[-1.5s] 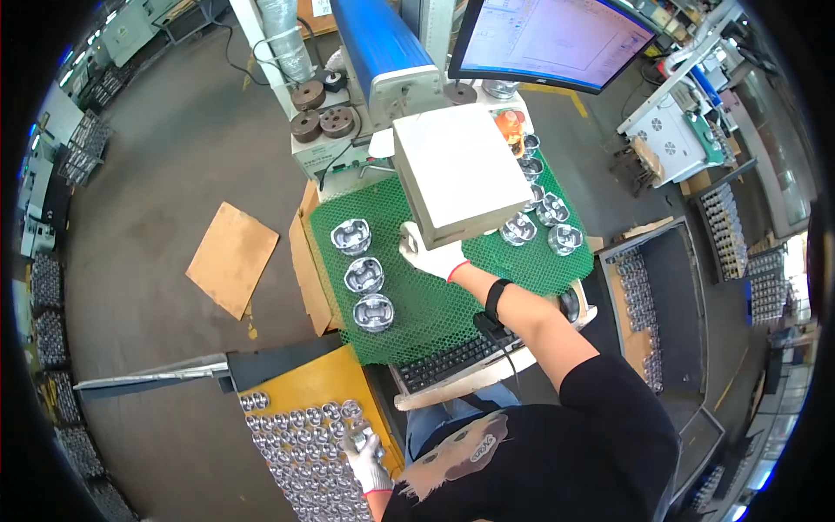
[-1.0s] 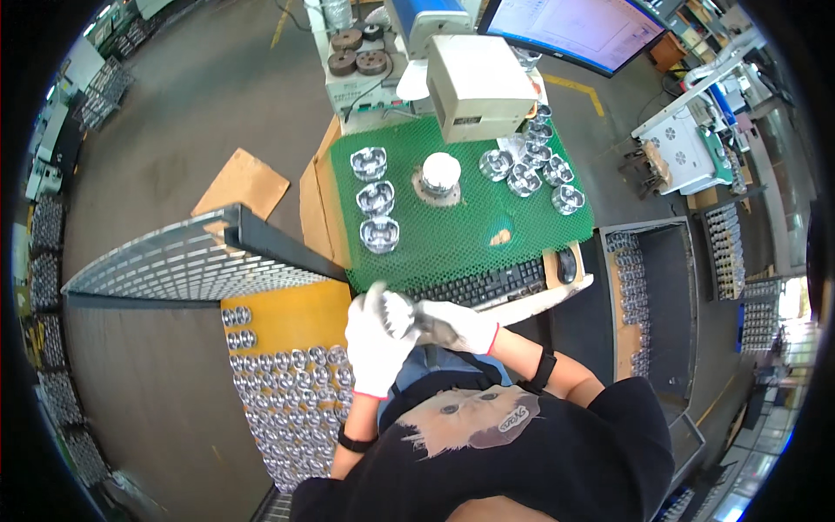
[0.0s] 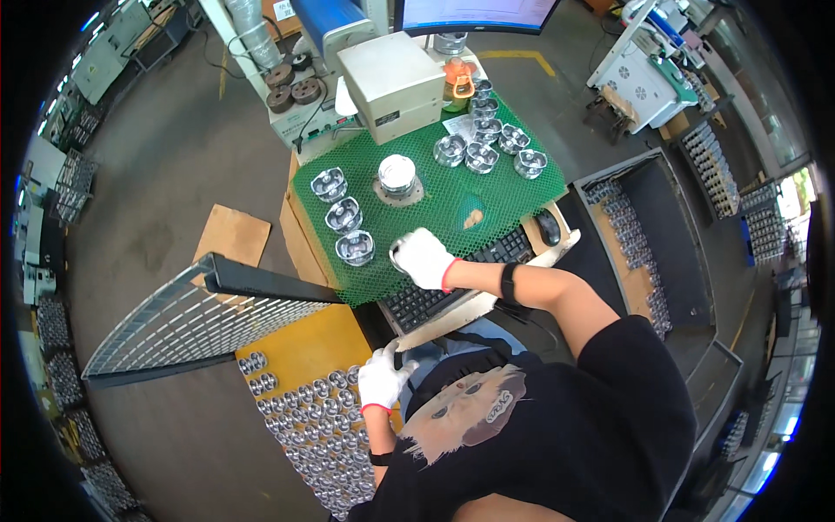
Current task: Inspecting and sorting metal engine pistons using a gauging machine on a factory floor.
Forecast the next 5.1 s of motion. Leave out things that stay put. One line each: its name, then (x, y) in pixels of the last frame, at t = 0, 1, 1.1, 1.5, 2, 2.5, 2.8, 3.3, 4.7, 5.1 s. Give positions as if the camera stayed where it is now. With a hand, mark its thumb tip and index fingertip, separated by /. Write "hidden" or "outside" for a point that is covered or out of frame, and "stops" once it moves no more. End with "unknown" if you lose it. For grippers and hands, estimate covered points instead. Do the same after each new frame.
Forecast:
silver metal piston: (397, 175) (397, 175) (397, 175) (397, 175) (397, 175) (374, 244) (360, 292) (343, 357) (439, 299) (428, 232)
silver metal piston: (481, 158) (501, 228) (498, 238) (361, 298) (371, 300) (509, 258) (459, 188) (394, 193) (396, 175) (396, 175)
left hand: (414, 365)/(395, 346) (393, 361)/(371, 347) (391, 367)/(369, 355) (385, 328)/(360, 300) (399, 318)/(356, 302) (407, 212)/(382, 186) (403, 200)/(372, 184) (368, 361)/(336, 354) (404, 303)/(427, 308) (376, 314)/(383, 315)
right hand: (408, 266)/(408, 264) (494, 235)/(494, 232) (494, 245)/(494, 242) (382, 259)/(362, 275) (403, 311)/(382, 271) (517, 233)/(497, 247) (453, 195)/(454, 178) (397, 189)/(389, 185) (445, 294)/(435, 279) (430, 229)/(432, 221)

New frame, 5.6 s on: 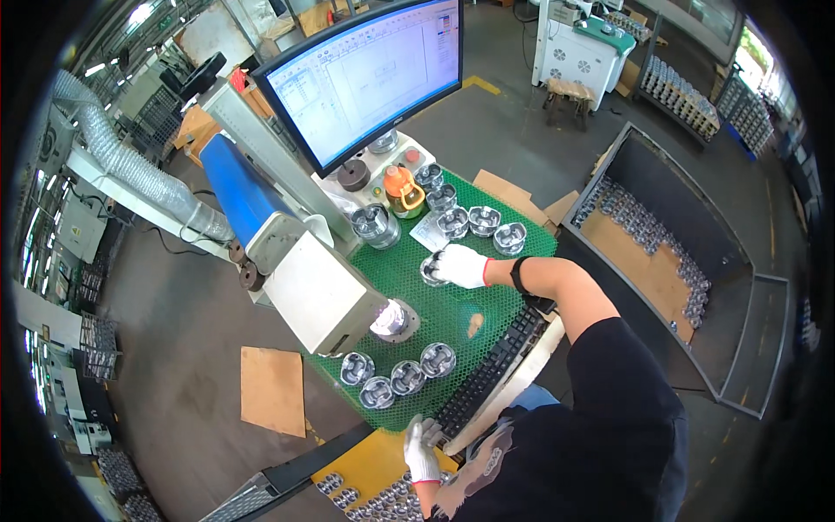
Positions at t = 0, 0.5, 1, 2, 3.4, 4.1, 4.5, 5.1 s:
silver metal piston: (389, 317) (389, 317) (389, 317) hidden (421, 491) (448, 447) (456, 418) (442, 390)
silver metal piston: (434, 269) (490, 379) (391, 452) (525, 311) (379, 331) (385, 320) stops
left hand: (414, 426)/(419, 418) (433, 452)/(431, 444) (412, 458)/(388, 441) (417, 316)/(390, 310) (430, 485)/(432, 482) (472, 441)/(414, 423) (490, 416)/(446, 403) (444, 389)/(456, 371)
right hand: (448, 278)/(441, 276) (485, 357)/(474, 365) (408, 430)/(395, 443) (528, 284)/(515, 295) (376, 335)/(383, 327) (453, 413)/(441, 423) (474, 378)/(459, 391) (462, 396)/(448, 389)

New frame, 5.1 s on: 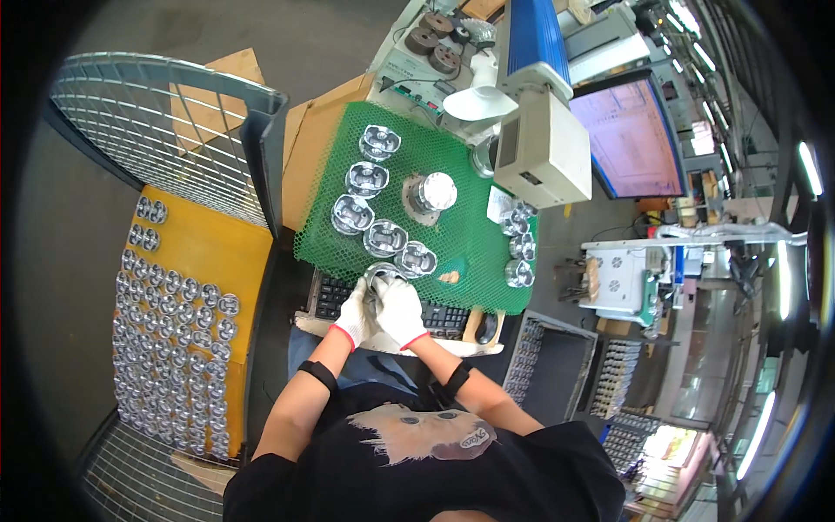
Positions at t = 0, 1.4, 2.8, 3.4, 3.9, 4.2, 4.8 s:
silver metal piston: (384, 239) (425, 300) (266, 333) (174, 255) (163, 255) stops
silver metal piston: (380, 142) (380, 142) (209, 408) (222, 322) (258, 293) (263, 278) (243, 260)
silver metal piston: (367, 179) (357, 187) (206, 435) (218, 349) (249, 310) (253, 290) (224, 278)
silver metal piston: (352, 214) (350, 232) (239, 432) (238, 345) hidden hidden hidden
left hand: (360, 279)/(382, 282) (353, 221)/(361, 214) (238, 424)/(219, 412) (244, 344)/(238, 332) (271, 308)/(271, 301) (273, 287)/(272, 285) (245, 280)/(239, 264)
right hand: (377, 301)/(376, 283) (433, 328)/(431, 308) (307, 338)/(291, 323) (190, 251)/(188, 250) (207, 257)/(191, 252) (215, 278)/(199, 281) (255, 260)/(262, 258)

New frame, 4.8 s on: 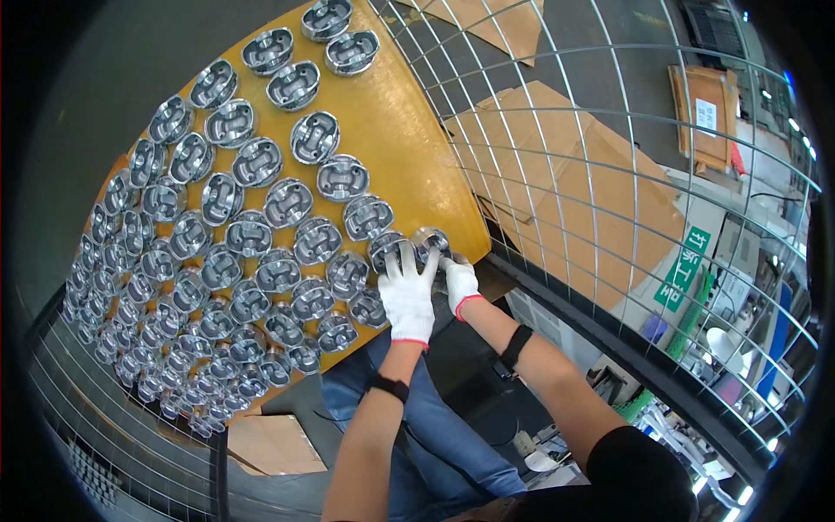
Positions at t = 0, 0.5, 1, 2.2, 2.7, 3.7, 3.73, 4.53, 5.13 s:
silver metal piston: (431, 245) (376, 112) (373, 91) hidden hidden hidden hidden hidden hidden
green bottle with orange lid: (682, 388) (682, 388) (682, 388) (682, 388) (682, 388) (683, 420) (681, 429) (624, 521) (622, 519)
white work glove: hidden hidden hidden (582, 436) (585, 415) (583, 419) (583, 419) hidden hidden
left hand: (421, 282)/(430, 254) (325, 441)/(304, 428) (334, 472)/(308, 458) (631, 458)/(623, 452) (659, 412)/(675, 400) (674, 423)/(699, 407) (670, 434)/(697, 415) outside outside
right hand: (441, 252)/(442, 248) (389, 124)/(396, 122) (390, 200)/(396, 197) (613, 425)/(605, 416) (606, 406)/(592, 401) (607, 407)/(590, 402) (607, 407)/(591, 402) (567, 491)/(597, 468) (597, 491)/(608, 474)

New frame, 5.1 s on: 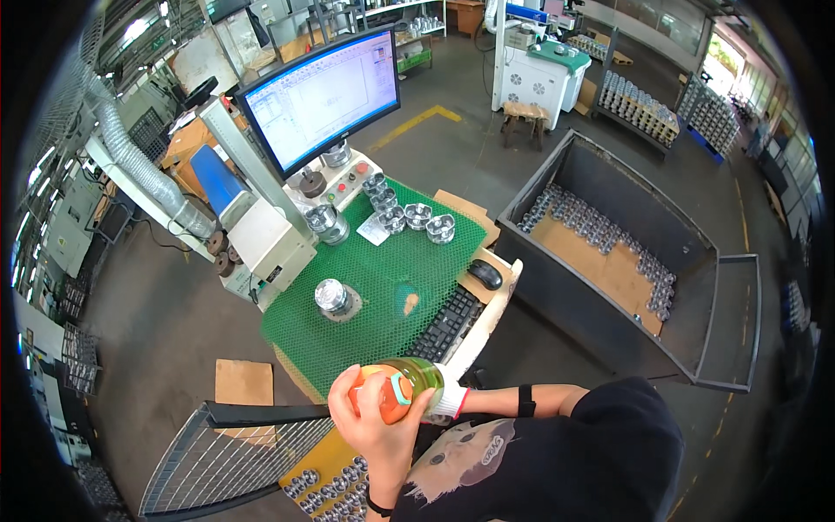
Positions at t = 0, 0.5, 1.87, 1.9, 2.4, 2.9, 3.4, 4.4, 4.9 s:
green bottle with orange lid: (398, 389) (419, 386) (451, 405) (451, 406) (432, 393) (427, 381) (418, 379) (407, 439) (367, 486)
left hand: (415, 397)/(378, 370) (442, 415)/(456, 404) (498, 434)/(439, 373) (498, 435)/(438, 372) (479, 408)/(398, 343) (467, 413)/(401, 337) (397, 398)/(394, 353) outside/(350, 450) (372, 482)/(337, 480)
right hand: (401, 396)/(389, 381) (407, 399)/(392, 371) (421, 386)/(402, 377) (421, 386)/(402, 377) (423, 375)/(405, 374) (423, 369)/(407, 362) (421, 383)/(410, 362) (424, 390)/(398, 385) (406, 428)/(375, 437)

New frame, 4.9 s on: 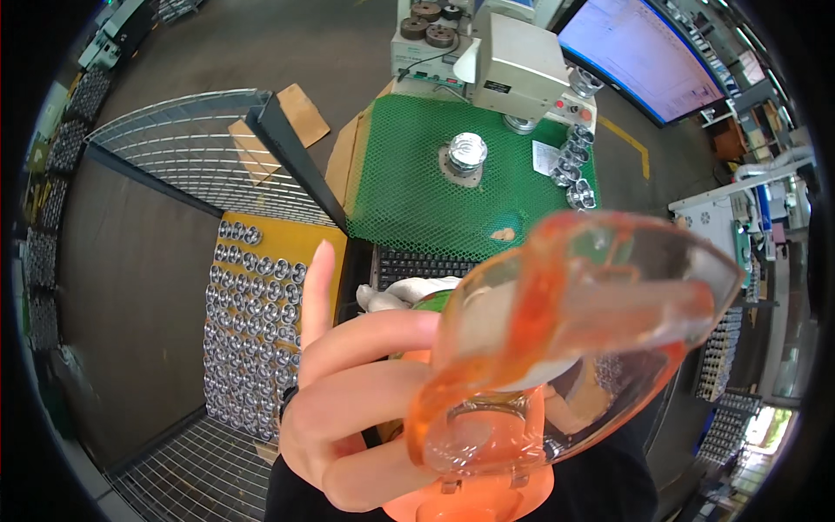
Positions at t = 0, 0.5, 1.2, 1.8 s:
green bottle with orange lid: (470, 444) (428, 456) (320, 457) (364, 412)
left hand: (570, 487)/(478, 425) (483, 423)/(424, 429) (351, 488)/(287, 450) (455, 437)/(294, 349)
right hand: (418, 327)/(382, 299) (387, 343)/(350, 316) (405, 300)/(382, 276) (407, 306)/(389, 287)

